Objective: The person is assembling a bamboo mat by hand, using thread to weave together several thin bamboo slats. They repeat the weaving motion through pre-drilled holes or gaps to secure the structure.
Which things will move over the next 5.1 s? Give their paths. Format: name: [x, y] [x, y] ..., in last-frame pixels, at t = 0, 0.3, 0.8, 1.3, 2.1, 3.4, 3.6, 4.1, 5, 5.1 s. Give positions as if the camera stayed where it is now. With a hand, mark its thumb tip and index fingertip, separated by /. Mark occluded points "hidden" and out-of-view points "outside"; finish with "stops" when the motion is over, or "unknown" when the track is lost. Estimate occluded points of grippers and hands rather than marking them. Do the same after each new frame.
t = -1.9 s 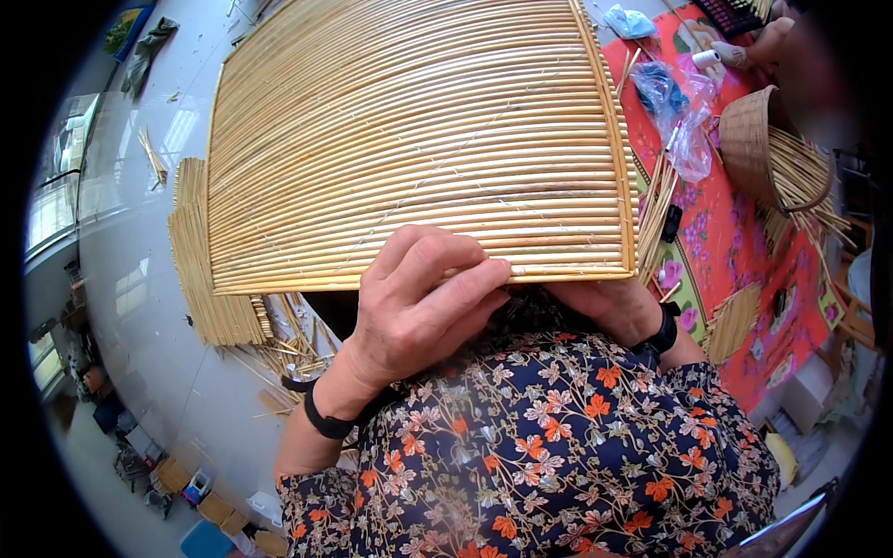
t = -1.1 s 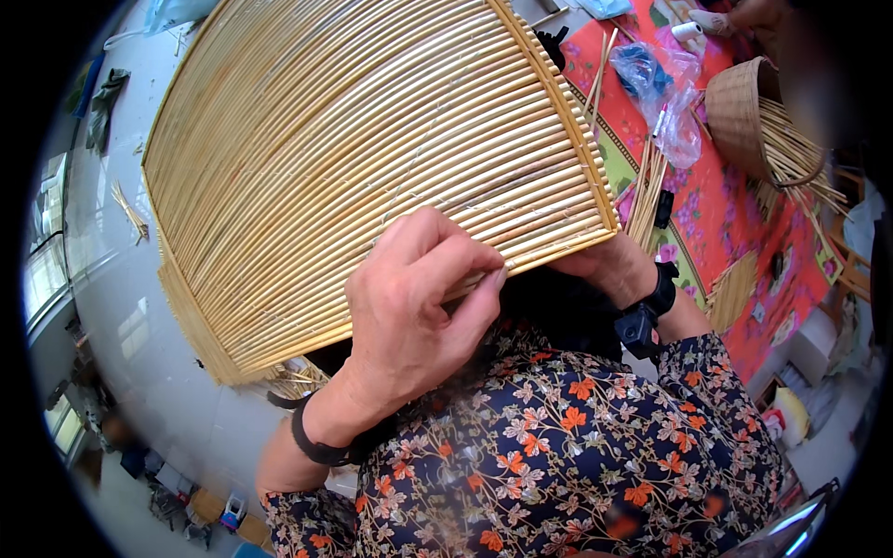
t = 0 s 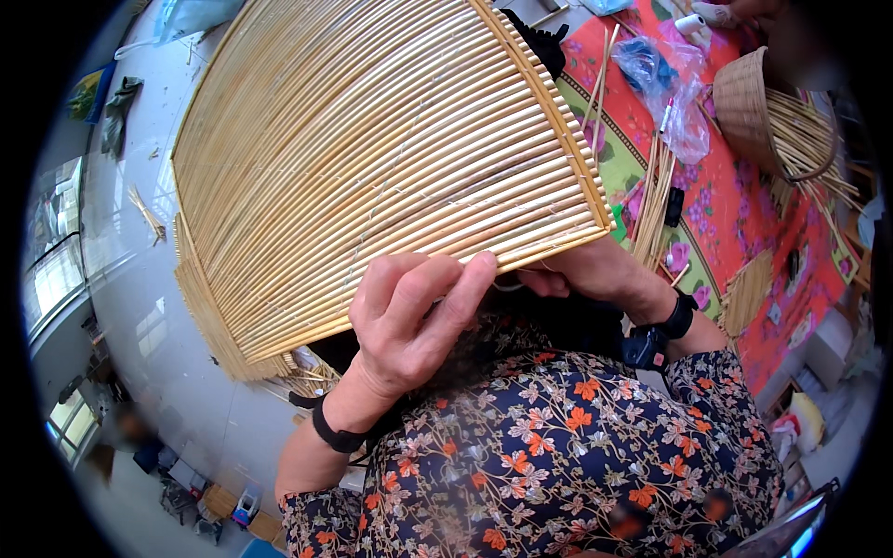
framed bamboo slat mat: [366, 160] [371, 151] [357, 149] [303, 90] [296, 100] [377, 119] [372, 118] [323, 176] [327, 151] [328, 151]
needle with white thread: [508, 286] [508, 287] [447, 263] [315, 213] [311, 184] hidden hidden hidden hidden hidden
left hand: [462, 294]/[483, 256] [457, 285]/[478, 245] [439, 258]/[465, 234] [270, 211]/[223, 148] [280, 182]/[235, 139] [443, 248]/[485, 205] [469, 258]/[493, 190] [456, 260]/[460, 186] [470, 273]/[475, 191] [468, 274]/[476, 195]
right hand: [513, 254]/[502, 260] [514, 244]/[497, 249] [570, 173]/[562, 174] [348, 240]/[355, 216] [352, 213]/[337, 212] [521, 253]/[490, 244] [533, 241]/[512, 230] [536, 181]/[514, 178] [529, 207]/[496, 206] [531, 210]/[498, 209]

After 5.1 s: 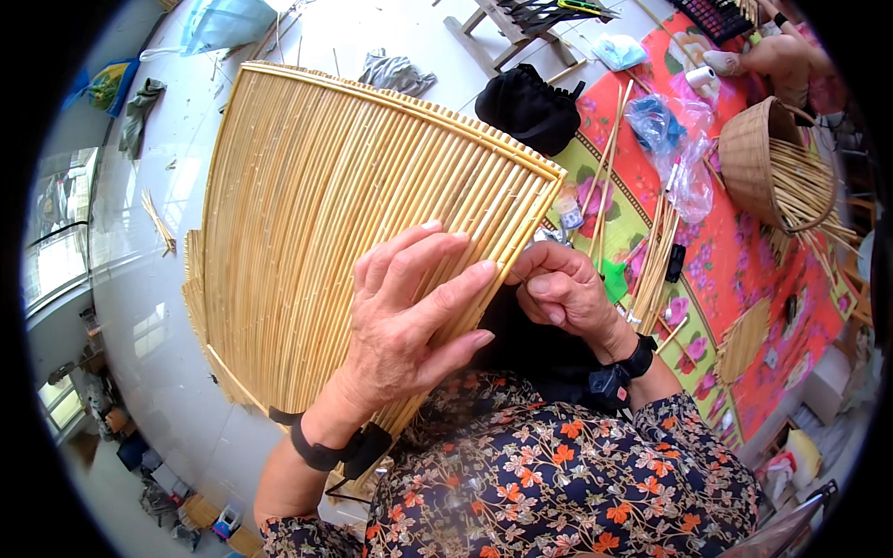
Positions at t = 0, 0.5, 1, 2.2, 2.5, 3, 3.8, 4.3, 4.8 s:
framed bamboo slat mat: [356, 216] [352, 215] [347, 216] [335, 214] stops
needle with white thread: hidden [513, 287] hidden [533, 276] [534, 275] [535, 273] [537, 274] [534, 270] [531, 268]
left hand: [474, 335]/[486, 270] [463, 317]/[489, 275] [463, 314]/[489, 281] [474, 305]/[500, 284] stops
right hand: [534, 282]/[505, 279] [532, 290]/[503, 281] [528, 294]/[505, 286] [557, 296]/[541, 278] [559, 294]/[543, 277] [559, 284]/[543, 277] stops

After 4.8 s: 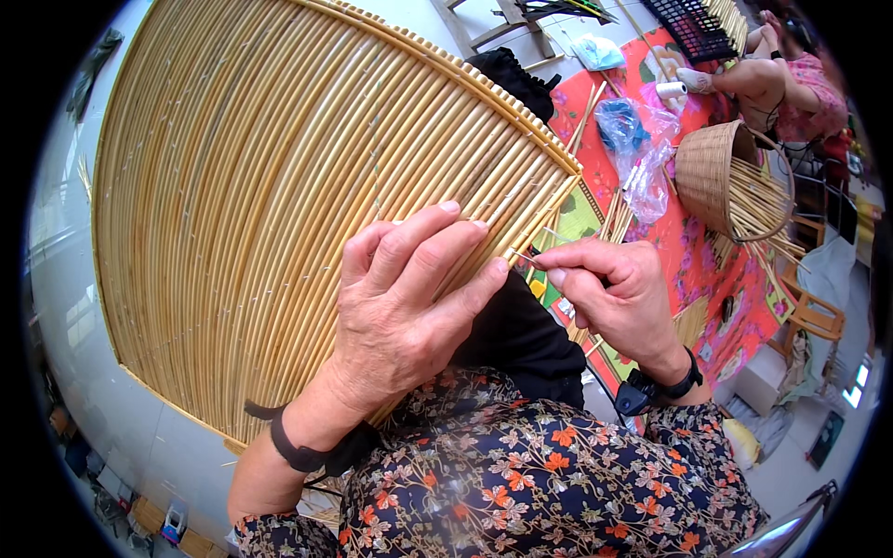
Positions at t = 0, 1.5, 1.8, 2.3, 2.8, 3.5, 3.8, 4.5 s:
needle with white thread: [529, 258] [529, 249] [530, 244] [565, 203] [552, 193] [545, 226] stops
left hand: [467, 298]/[500, 269] [471, 295]/[499, 269] [471, 294]/[498, 269] [471, 295]/[495, 265] [471, 300]/[481, 254] [476, 294]/[498, 256] stops
right hand: [554, 271]/[536, 266] [565, 252]/[546, 248] [562, 239]/[541, 244] [591, 203]/[568, 199] [584, 181]/[566, 193] [559, 210]/[541, 215] [561, 210]/[545, 219] [562, 210]/[547, 221]

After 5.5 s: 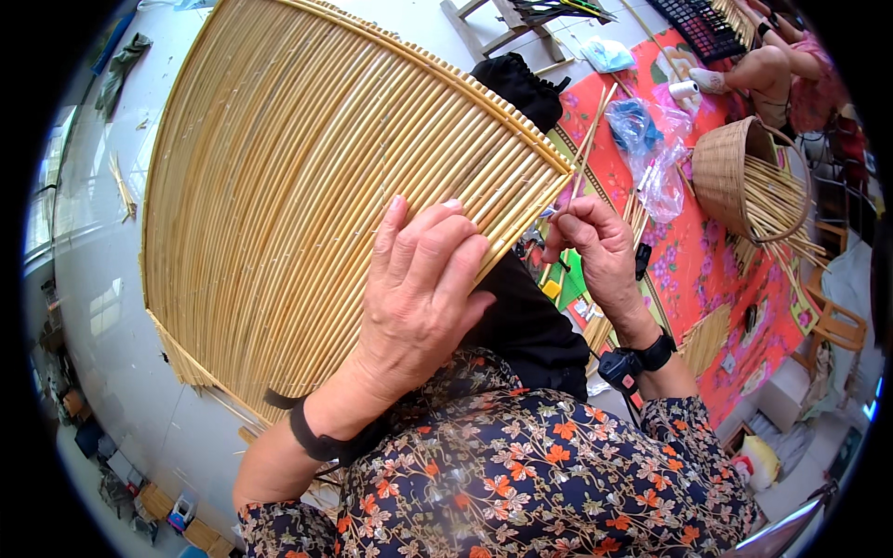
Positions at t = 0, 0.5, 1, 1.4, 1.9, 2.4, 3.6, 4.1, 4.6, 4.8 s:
framed bamboo slat mat: [324, 181] [326, 227] [325, 282] [326, 285] [326, 284] [322, 278] [322, 274] [320, 274] [321, 267] [326, 268]
needle with white thread: [553, 212] [574, 244] [495, 271] [496, 272] [504, 281] [499, 276] [493, 270] [392, 275] [452, 205] [483, 233]
left hand: [476, 296]/[485, 244] [442, 344]/[456, 320] [421, 371]/[432, 353] [422, 370]/[429, 351] [422, 370]/[429, 348] [421, 364]/[426, 344] [424, 363]/[431, 341] [424, 358]/[432, 347] [425, 363]/[443, 340] [424, 368]/[439, 347]
right hand: [563, 219]/[551, 222] [551, 293]/[532, 276] [485, 346]/[482, 338] [486, 350]/[481, 342] [496, 353]/[473, 345] [487, 350]/[483, 340] [484, 340]/[467, 327] [431, 335]/[418, 322] [469, 280]/[468, 275] [486, 326]/[494, 317]

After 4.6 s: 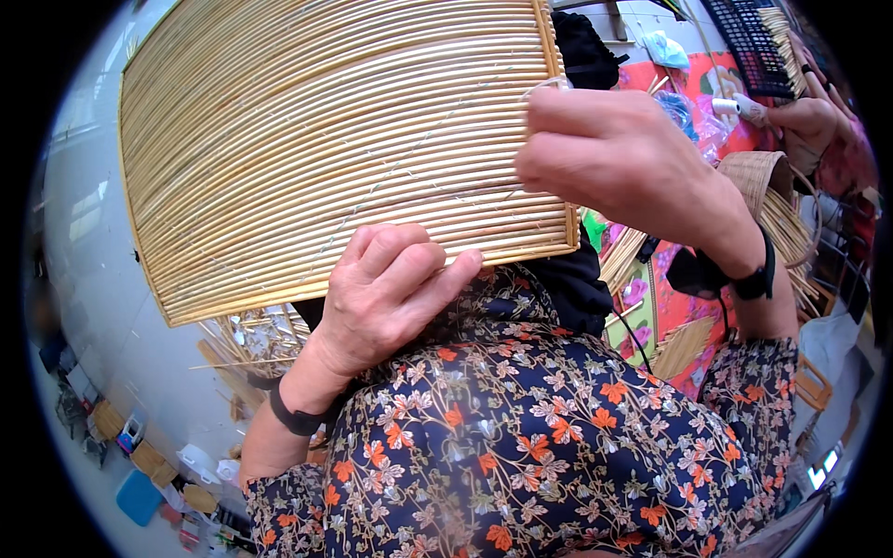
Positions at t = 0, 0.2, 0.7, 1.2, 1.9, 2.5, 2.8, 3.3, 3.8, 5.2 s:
framed bamboo slat mat: [342, 137] [348, 137] [347, 141] [348, 140] [348, 138] [403, 77] [406, 82] [409, 90] [405, 75] [394, 82]
needle with white thread: [544, 88] [568, 130] [530, 144] [531, 143] [534, 147] [532, 217] [530, 250] hidden hidden [520, 259]
left hand: [439, 284]/[474, 256] [439, 289]/[469, 263] [438, 292]/[467, 268] [441, 292]/[471, 267] [440, 293]/[477, 264] [441, 228]/[506, 191] [451, 245]/[518, 210] [452, 245]/[513, 219] [457, 238]/[527, 200] [464, 252]/[498, 201]
right hand: [537, 181]/[541, 173] [541, 244]/[559, 231] [527, 262]/[534, 243] [525, 257]/[534, 242] [537, 245]/[545, 235] [558, 183]/[512, 182] [529, 188]/[518, 225] [566, 210]/[507, 186] [589, 200]/[541, 161] [551, 207]/[521, 204]

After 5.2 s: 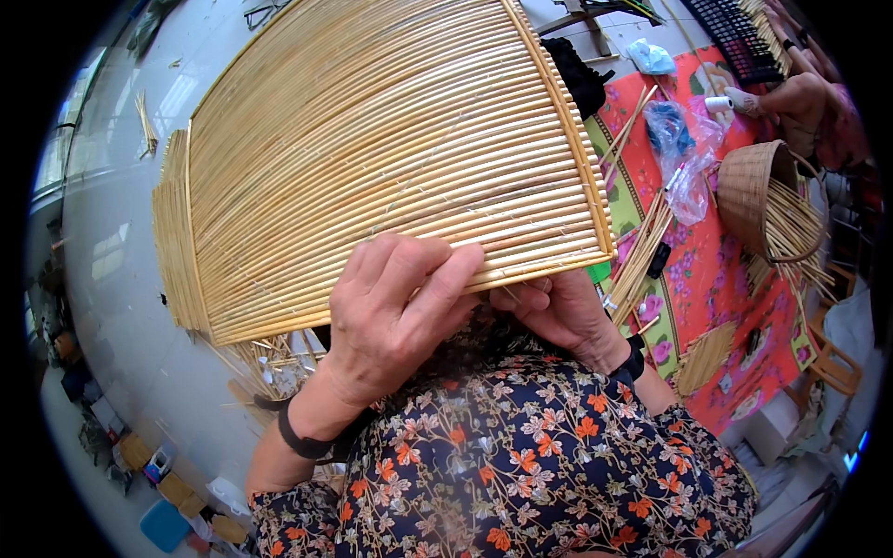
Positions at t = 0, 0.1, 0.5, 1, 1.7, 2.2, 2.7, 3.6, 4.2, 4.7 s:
framed bamboo slat mat: [384, 156] [386, 162] [384, 162] [377, 114] [380, 103] [384, 102] [379, 102] [354, 117] [343, 128] [371, 185]
needle with white thread: [512, 294] [513, 295] [528, 263] [485, 218] [463, 197] [450, 181] [497, 180] [443, 184] [458, 207] hidden
left hand: [461, 294]/[480, 251] [442, 299]/[460, 263] [403, 272]/[423, 240] [362, 225]/[369, 166] [322, 209]/[323, 146] [327, 213]/[327, 153] [322, 209]/[324, 148] [325, 213]/[320, 154] [344, 237]/[342, 181] [408, 314]/[431, 283]
right hand: [536, 245]/[510, 245] [536, 246]/[511, 250] [565, 226]/[550, 215] [513, 227]/[516, 223] [495, 205]/[487, 209] [471, 199]/[474, 190] [510, 212]/[517, 204] [462, 201]/[454, 188] [474, 228]/[463, 214] [510, 293]/[495, 271]

